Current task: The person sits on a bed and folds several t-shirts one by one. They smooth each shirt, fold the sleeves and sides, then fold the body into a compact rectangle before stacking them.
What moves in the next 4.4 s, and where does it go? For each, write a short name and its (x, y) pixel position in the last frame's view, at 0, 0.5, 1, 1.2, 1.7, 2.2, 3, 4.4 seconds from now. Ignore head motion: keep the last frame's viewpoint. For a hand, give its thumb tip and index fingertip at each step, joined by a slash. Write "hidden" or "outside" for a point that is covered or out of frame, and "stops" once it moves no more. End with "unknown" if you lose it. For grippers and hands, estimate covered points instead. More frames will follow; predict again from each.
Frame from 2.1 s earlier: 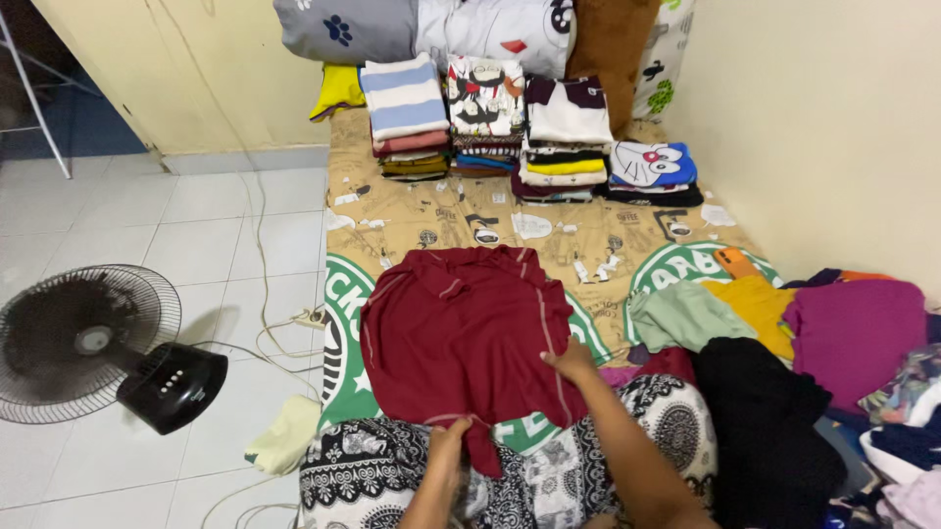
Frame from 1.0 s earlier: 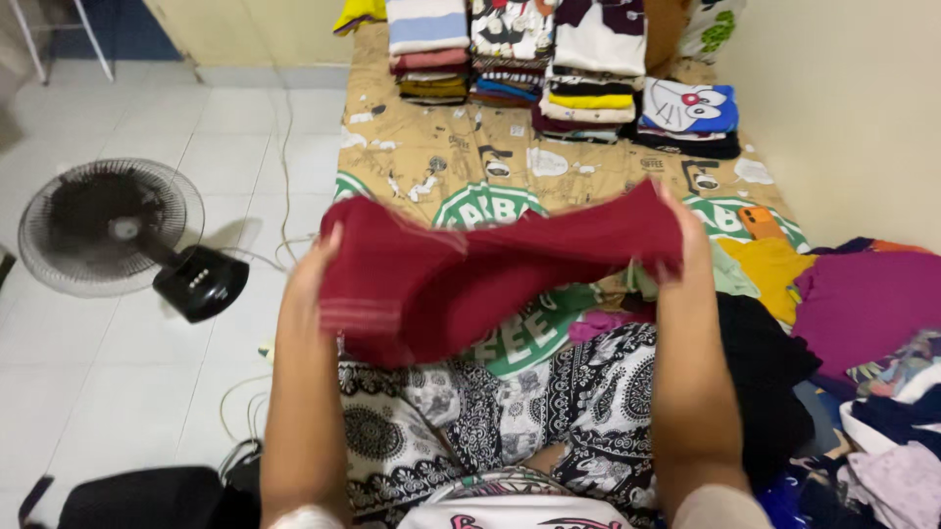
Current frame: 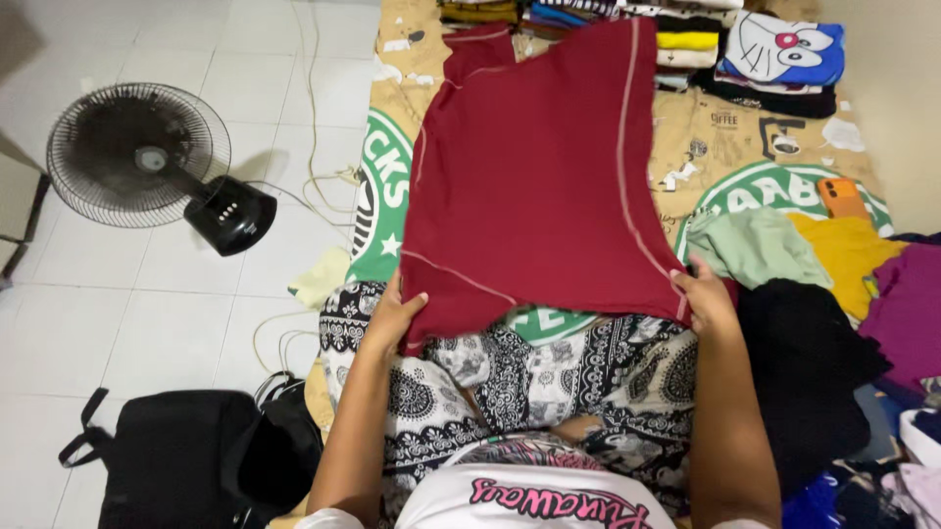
maroon t-shirt: (532, 184) (522, 194) (519, 165) (522, 175) (517, 171) (521, 214) (522, 224) (527, 226)
left hand: (425, 291)/(407, 262) (408, 266)/(399, 236) (416, 189)/(392, 159) (414, 203)/(387, 183) (412, 201)/(409, 203) (411, 263)/(395, 253) (430, 234)/(431, 222) (466, 125)/(432, 109)
right hand: (675, 270)/(686, 248) (685, 250)/(682, 235) (645, 189)/(662, 175) (637, 204)/(658, 195) (635, 208)/(634, 214) (641, 277)/(662, 285) (610, 242)/(615, 238) (601, 183)/(607, 175)

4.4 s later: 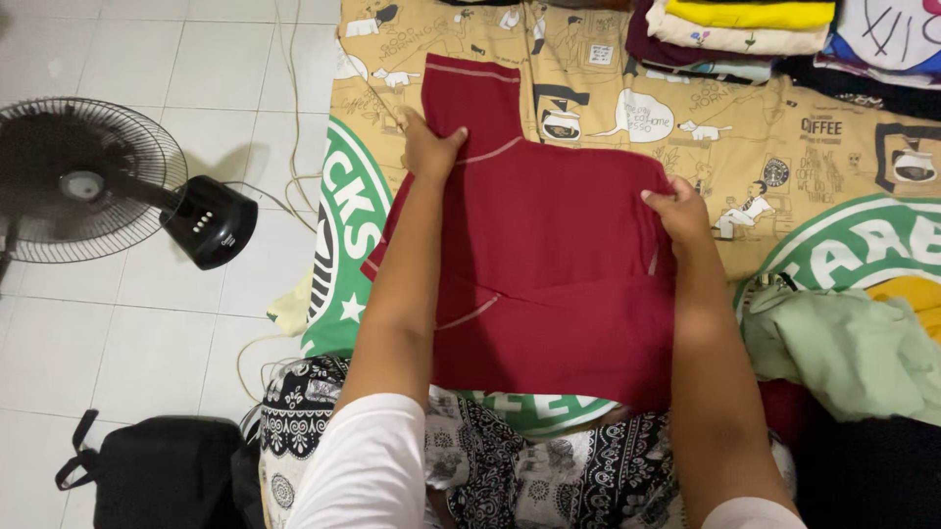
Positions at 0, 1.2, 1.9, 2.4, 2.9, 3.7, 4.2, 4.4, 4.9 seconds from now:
maroon t-shirt: (544, 257) (542, 333) (524, 360) (455, 356) (449, 313) (477, 360) (568, 180) (606, 142) (603, 257)
left hand: (462, 132)/(417, 112) (398, 301)/(381, 271) (514, 349)/(515, 312) (530, 352)/(527, 313) (552, 384)/(545, 365) (464, 320)/(471, 290) (416, 280)/(413, 258) (433, 287)/(433, 262) (501, 324)/(505, 295)
right hand: (645, 195)/(653, 181) (681, 316)/(713, 313) (669, 312)/(674, 320) (532, 303)/(532, 288) (525, 282)/(554, 258) (541, 316)/(530, 298) (628, 175)/(627, 136) (656, 207)/(659, 167) (611, 288)/(627, 276)

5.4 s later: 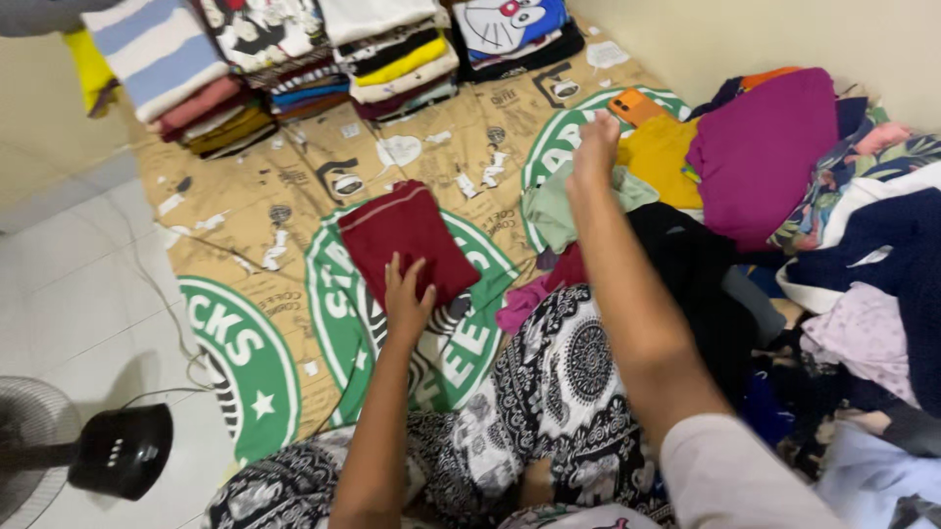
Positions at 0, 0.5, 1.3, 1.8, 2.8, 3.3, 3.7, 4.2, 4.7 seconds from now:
maroon t-shirt: (407, 247) (407, 247) (407, 247) (407, 247) (418, 251) (491, 282) (603, 66) (618, 85) (618, 84)
orange phone: (635, 107) (640, 109) (662, 79) outside outside outside hidden hidden hidden
left hand: (430, 289)/(419, 262) (440, 273)/(425, 249) (438, 271)/(425, 250) (437, 266)/(427, 247) (448, 277)/(451, 271) (493, 314)/(489, 288) (480, 279)/(459, 258) stops
right hand: (586, 130)/(590, 120) (633, 143)/(666, 109) (643, 110)/(689, 91) outside (609, 351)/(591, 345) (524, 263)/(515, 257) (639, 37)/(632, 21) (649, 95)/(643, 84) (650, 112)/(674, 98)

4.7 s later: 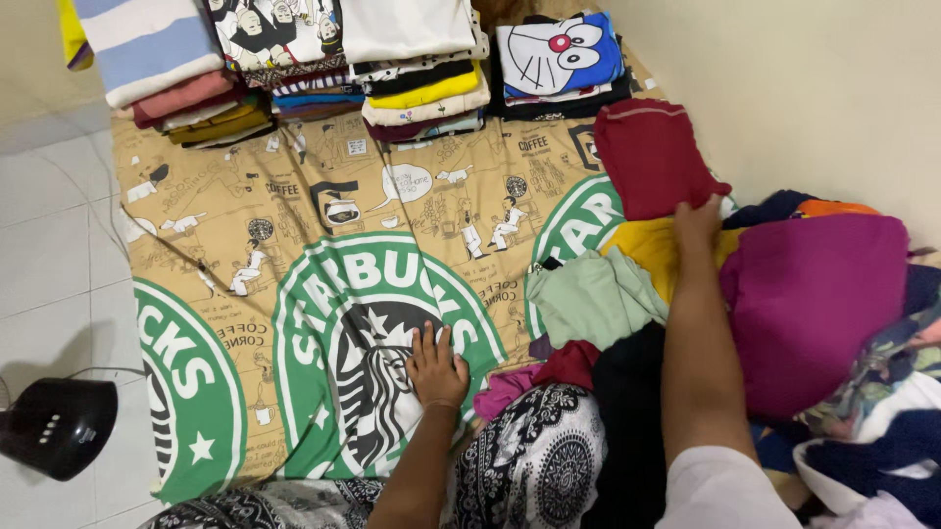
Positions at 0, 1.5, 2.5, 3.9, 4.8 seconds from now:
maroon t-shirt: (656, 159) (586, 238) stops
yellow shorts: (651, 250) (378, 352) (334, 390) (267, 524) outside
left hand: (456, 355)/(445, 326) (318, 371)/(307, 350) (282, 475)/(260, 375) outside outside
right hand: (685, 200)/(714, 189) (358, 440)/(325, 405) (391, 345)/(387, 328) (383, 447)/(382, 421) (458, 482)/(423, 446)

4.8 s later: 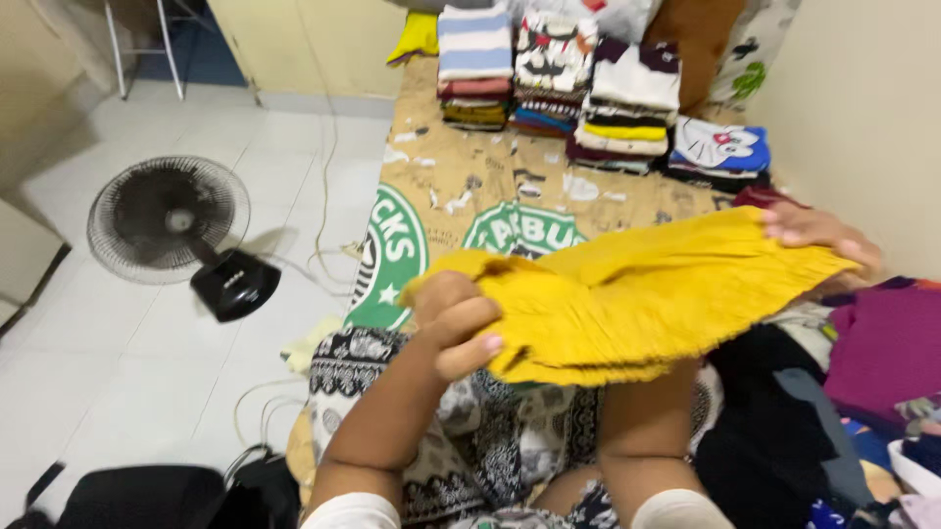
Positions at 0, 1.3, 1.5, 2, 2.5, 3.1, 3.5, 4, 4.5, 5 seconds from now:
yellow shorts: (625, 297) (582, 275) (583, 243) (517, 278) (509, 290) (506, 291) (518, 288) (514, 276) (517, 286) (523, 292)
left hand: (508, 313)/(497, 319) (526, 321)/(531, 286) (485, 319)/(489, 304) (434, 250)/(424, 221) (491, 306)/(485, 275) (503, 358)/(507, 322) (461, 348)/(465, 336) (430, 313)/(438, 303) (500, 299)/(500, 271) (506, 310)/(515, 283)
right hand: (775, 198)/(757, 182) (589, 217)/(556, 187) (633, 163)/(610, 134) (620, 263)/(630, 249) (534, 283)/(541, 259) (580, 293)/(603, 270) (517, 319)/(511, 293) (487, 319)/(486, 316) (529, 304)/(524, 305) (592, 290)/(585, 293)

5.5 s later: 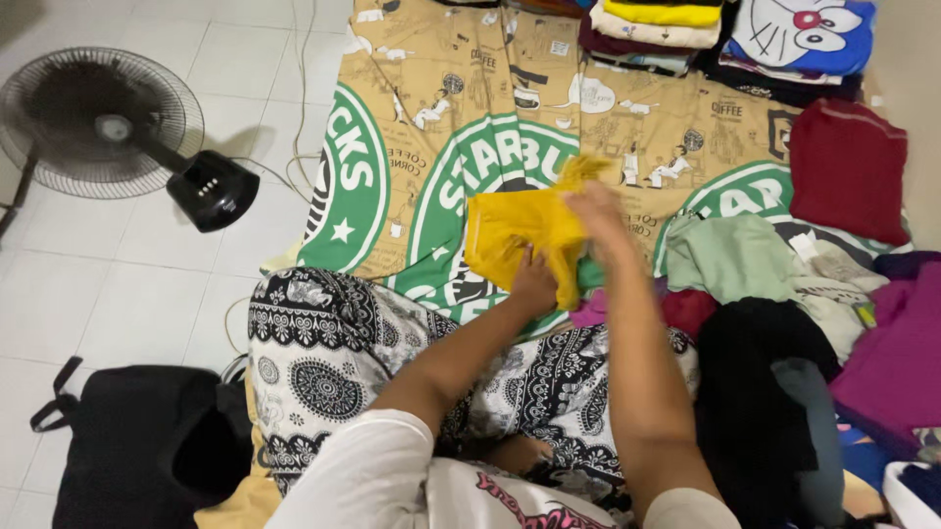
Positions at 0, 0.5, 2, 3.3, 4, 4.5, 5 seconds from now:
yellow shorts: (532, 235) (526, 231) (723, 247) (800, 31) (800, 31) (800, 31) hidden
light green garment: (731, 257) (731, 257) (731, 257) (731, 257) (738, 267) (727, 273) (763, 137)
left hand: (560, 278)/(571, 246) (543, 313)/(560, 286) (529, 226)/(520, 196) (531, 223)/(527, 189) (522, 262)/(527, 236) (487, 329)/(497, 306) (468, 280)/(470, 257)
right hand: (568, 198)/(567, 188) (502, 234)/(510, 200) (774, 240)/(771, 215) (667, 141)/(679, 125) (727, 294)/(733, 288) (732, 293)/(769, 284) (760, 216)/(842, 173)

